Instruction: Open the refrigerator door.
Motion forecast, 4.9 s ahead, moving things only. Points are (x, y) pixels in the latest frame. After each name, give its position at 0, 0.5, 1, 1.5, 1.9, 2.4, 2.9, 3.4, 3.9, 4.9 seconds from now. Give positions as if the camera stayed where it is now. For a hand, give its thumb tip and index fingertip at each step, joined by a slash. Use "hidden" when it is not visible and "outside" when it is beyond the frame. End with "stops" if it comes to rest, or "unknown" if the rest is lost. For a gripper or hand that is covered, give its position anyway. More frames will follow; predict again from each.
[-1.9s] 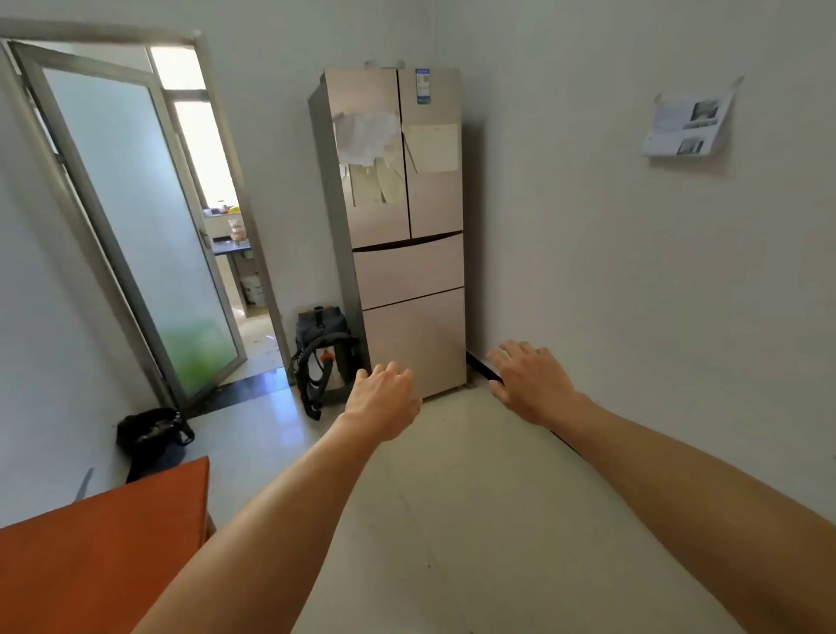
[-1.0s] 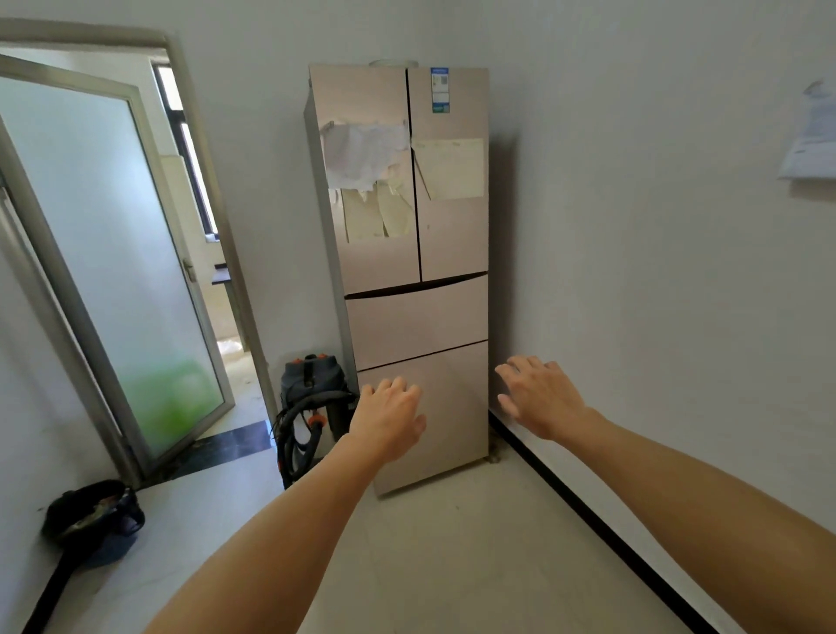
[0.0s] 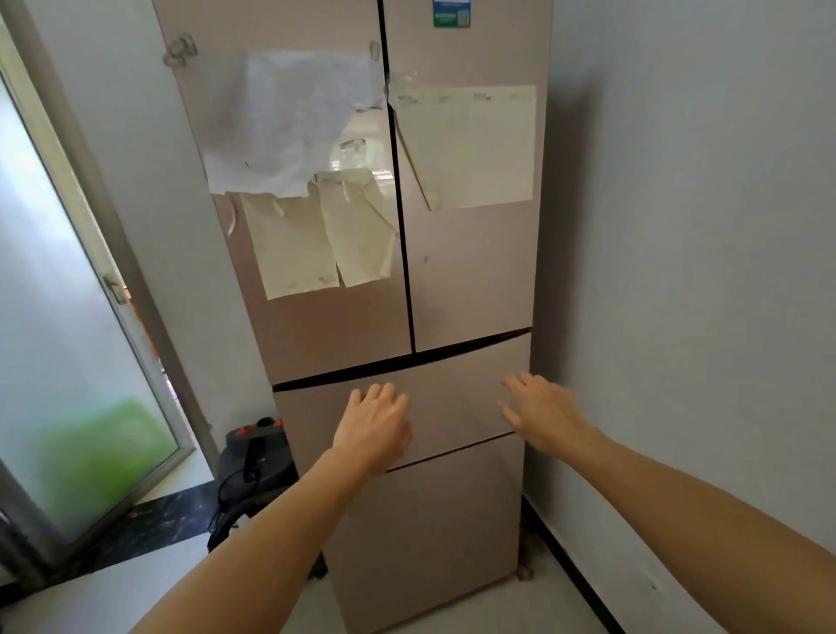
right upper refrigerator door with blue label: (469, 150) (461, 149) (466, 164) (487, 155) (567, 129) (609, 114) (613, 111) (629, 131) stops
left hand: (408, 416)/(402, 405) (406, 305)/(416, 288) (405, 296)/(427, 277) (463, 325)/(476, 307) (532, 319)/(539, 298) (525, 207)/(516, 188) (593, 202)/(583, 192) (579, 221)/(575, 190) (383, 354)/(386, 365) (349, 361)/(357, 367)
right hand: (499, 399)/(503, 381) (456, 332)/(466, 342) (467, 329)/(451, 341) (490, 341)/(479, 346) (573, 341)/(558, 357) (568, 316)/(564, 288) (614, 308)/(620, 302) (618, 303)/(615, 279) (470, 299)/(464, 285) (393, 300)/(402, 261)

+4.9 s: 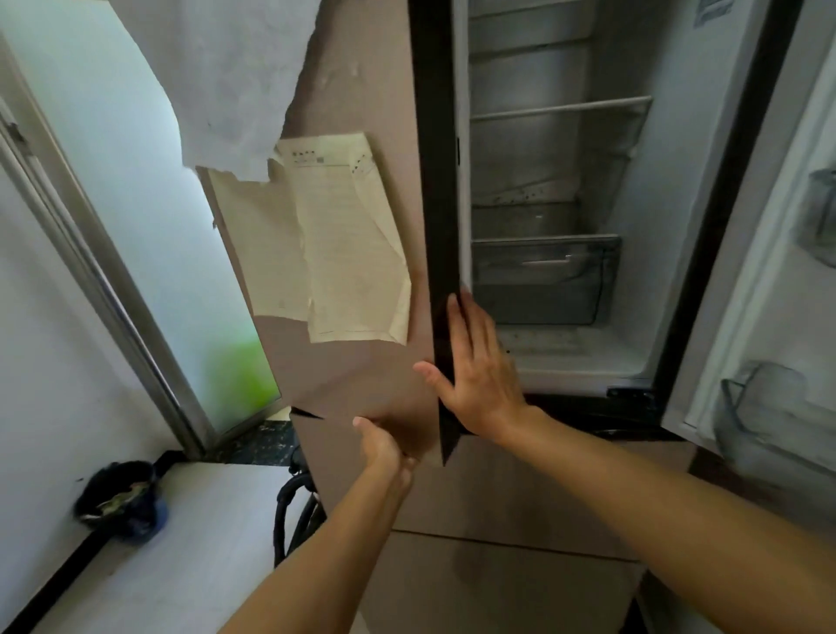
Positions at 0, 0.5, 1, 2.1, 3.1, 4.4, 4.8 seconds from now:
left upper refrigerator door with torn papers: (320, 131) (184, 129) (21, 124) outside stops
clear plastic crisper drawer: (539, 281) (539, 281) (539, 281) (539, 281) (479, 274) (502, 355) (502, 355)
left hand: (362, 415)/(384, 417) (226, 486)/(261, 485) (105, 449)/(13, 397) (167, 350)/(176, 323) (431, 260)/(428, 250) (341, 500)/(336, 478) outside
right hand: (417, 359)/(452, 292) (412, 413)/(405, 360) (243, 475)/(265, 434) (330, 361)/(340, 334) (533, 274)/(525, 246) (419, 464)/(401, 426) outside

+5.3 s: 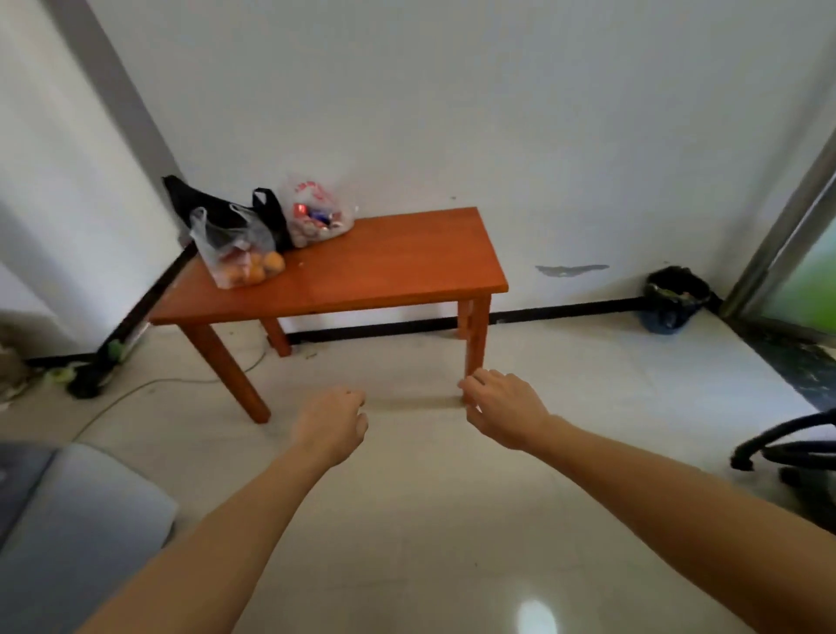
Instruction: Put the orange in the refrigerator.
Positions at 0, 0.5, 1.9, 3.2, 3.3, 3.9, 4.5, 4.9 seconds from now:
clear plastic fruit bag: (239, 251) (239, 251) (222, 231) (232, 234) stops
orange: hidden hidden hidden (255, 260) (255, 260) (239, 252) (238, 220) (288, 211)
orange: hidden hidden (239, 241) (271, 260) (272, 259) (271, 244) (257, 210) (311, 222)
left hand: (365, 408)/(363, 399) (257, 314)/(255, 313) (216, 237)/(224, 233) (253, 266)/(262, 253) (254, 263)/(261, 256) (242, 256)/(246, 248) (242, 224)/(247, 211) (284, 221)/(297, 201)
right hand: (460, 401)/(455, 384) (325, 304)/(322, 293) (248, 238)/(242, 233) (267, 265)/(276, 252) (265, 263)/(278, 252) (268, 241)/(276, 243) (247, 214)/(261, 204) (305, 232)/(318, 212)

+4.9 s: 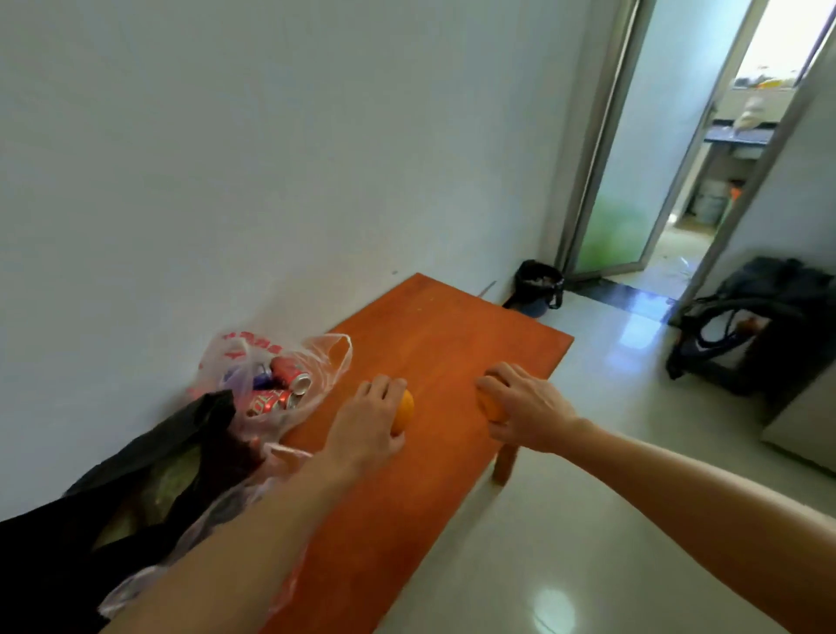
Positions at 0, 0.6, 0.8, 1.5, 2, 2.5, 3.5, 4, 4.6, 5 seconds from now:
orange: (398, 410) (798, 402) outside outside outside outside outside outside outside hidden
orange: (492, 403) outside outside outside outside outside outside outside outside hidden
left hand: (405, 432)/(405, 382) (799, 426)/(820, 382) outside outside outside outside outside outside outside outside
right hand: (485, 426)/(473, 379) outside outside outside outside outside outside outside outside outside

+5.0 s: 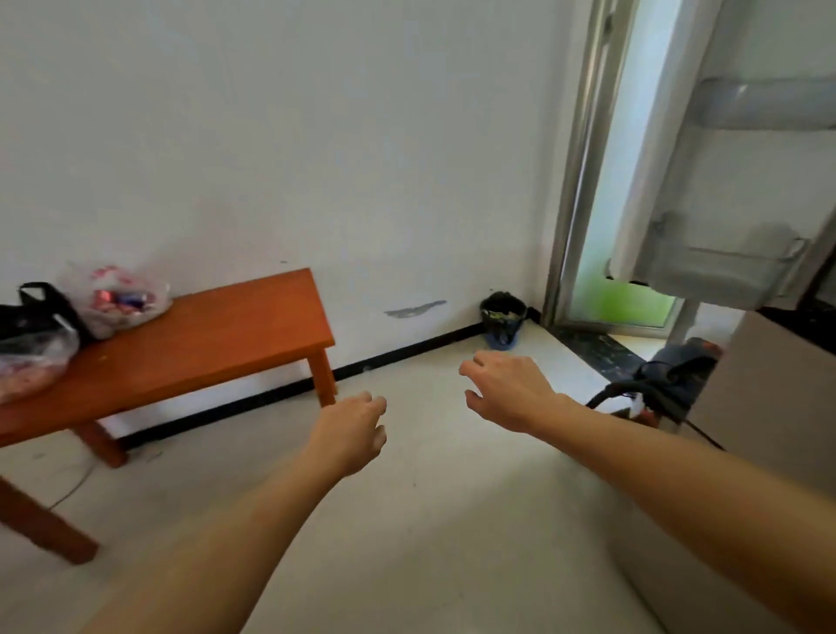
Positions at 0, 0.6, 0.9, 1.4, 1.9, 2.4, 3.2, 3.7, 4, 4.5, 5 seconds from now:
clear plastic fruit bag: (29, 366) (29, 366) (29, 366) (29, 366) (29, 366) (25, 364) (20, 389) outside outside (18, 388) (18, 388)
yellowish orange: hidden hidden hidden hidden hidden hidden (29, 374) (22, 368) (7, 382) (18, 385) (25, 370)
left hand: (388, 420)/(385, 409) (100, 460)/(104, 452) (44, 411)/(47, 407) outside outside outside/(15, 337) outside outside outside outside/(8, 369) outside
right hand: (464, 383)/(464, 367) (168, 411)/(173, 398) (125, 374)/(128, 364) (43, 360)/(45, 355) outside (18, 362)/(28, 359) (7, 383)/(40, 369) outside/(27, 372) outside/(27, 378) outside/(30, 377) outside/(37, 366)

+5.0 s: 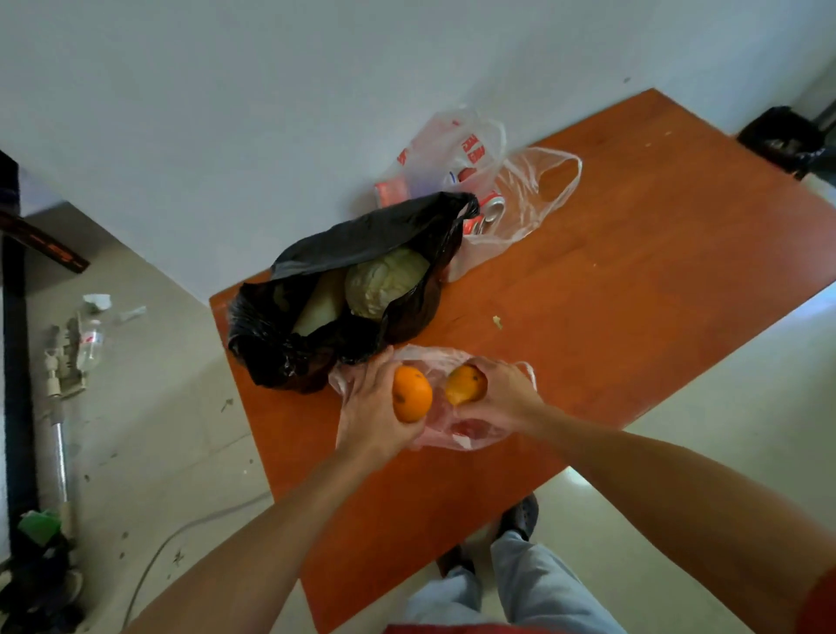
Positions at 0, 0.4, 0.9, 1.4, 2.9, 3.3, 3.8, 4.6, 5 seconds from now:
orange: (410, 392) (531, 326) outside outside hidden hidden hidden hidden hidden
yellowish orange: (465, 384) (642, 325) outside outside hidden hidden hidden hidden hidden
left hand: (430, 417)/(403, 354) (547, 361)/(535, 283) outside outside unknown
right hand: (450, 414)/(461, 367) (603, 352)/(620, 281) outside outside unknown

